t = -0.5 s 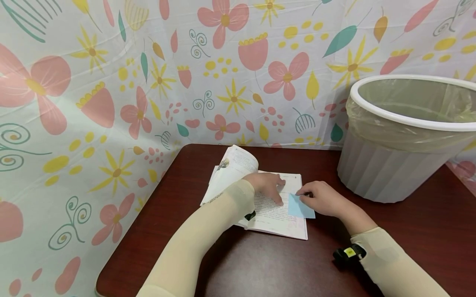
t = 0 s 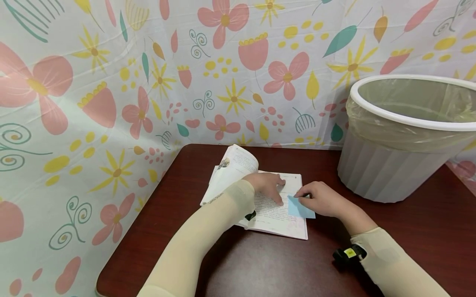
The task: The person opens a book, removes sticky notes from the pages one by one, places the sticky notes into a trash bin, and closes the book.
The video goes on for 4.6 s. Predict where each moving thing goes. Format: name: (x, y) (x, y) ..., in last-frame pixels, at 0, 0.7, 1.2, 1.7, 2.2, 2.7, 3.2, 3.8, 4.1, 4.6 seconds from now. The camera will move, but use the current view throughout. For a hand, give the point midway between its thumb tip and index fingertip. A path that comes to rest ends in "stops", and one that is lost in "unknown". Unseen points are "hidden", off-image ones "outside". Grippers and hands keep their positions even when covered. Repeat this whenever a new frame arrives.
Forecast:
light blue sticky note: (300, 207) (300, 208) (301, 210) (301, 211) (301, 212) (299, 214) (294, 214) (297, 204) (300, 201) (302, 200)
right hand: (305, 199) (309, 202) (309, 205) (309, 208) (309, 210) (309, 213) (305, 211) (303, 197) (304, 192) (306, 187)

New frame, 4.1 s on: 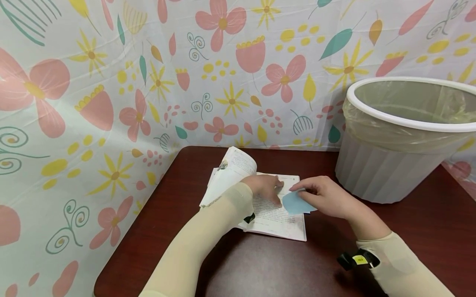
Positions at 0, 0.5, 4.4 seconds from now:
right hand: (302, 193) (305, 188) (393, 47)

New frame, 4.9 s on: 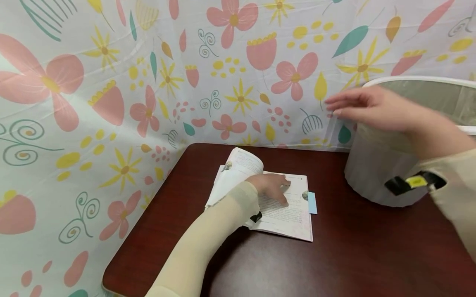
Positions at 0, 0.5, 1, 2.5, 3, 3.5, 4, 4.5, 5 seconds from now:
left hand: (298, 194) (300, 194) (300, 192) (301, 179) (298, 171) (287, 164) (273, 154) (259, 150) (241, 153)
right hand: (339, 109) (317, 166) (310, 180) (323, 161) (314, 155) (294, 156) (272, 167) (256, 186) (251, 201)

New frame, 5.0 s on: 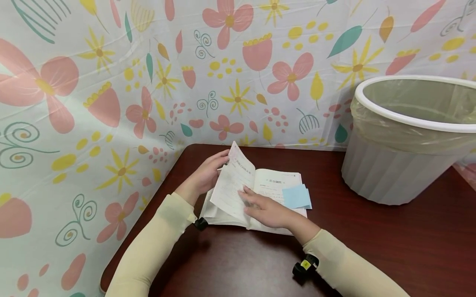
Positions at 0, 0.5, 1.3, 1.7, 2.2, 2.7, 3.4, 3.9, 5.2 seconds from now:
left hand: (238, 154) (220, 158) (224, 166) (230, 171) (231, 174) (232, 175) (254, 176) (281, 189) (288, 194)
right hand: (249, 201) (247, 210) (247, 215) (251, 212) (253, 210) (268, 193) (289, 183) (298, 184) (304, 185)

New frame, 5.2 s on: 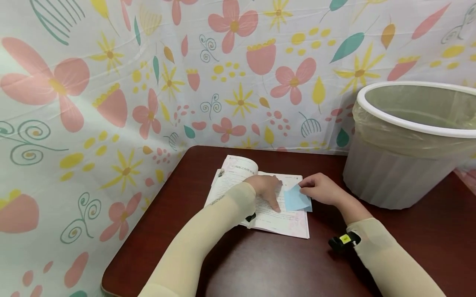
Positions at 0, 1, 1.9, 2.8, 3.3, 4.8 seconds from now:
light blue sticky note: (297, 198) (298, 200) (298, 202) (299, 205) (300, 206) (313, 195)
right hand: (306, 188) (306, 192) (306, 194) (306, 196) (306, 197) (311, 180)

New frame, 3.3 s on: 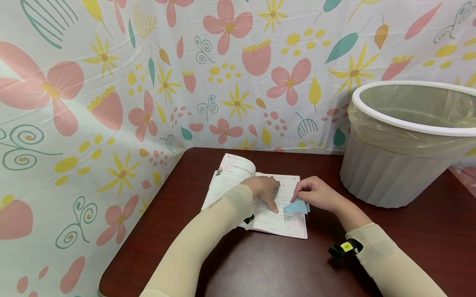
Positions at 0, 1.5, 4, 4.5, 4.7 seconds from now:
light blue sticky note: (295, 206) (306, 196) hidden hidden hidden
right hand: (303, 197) (308, 180) unknown

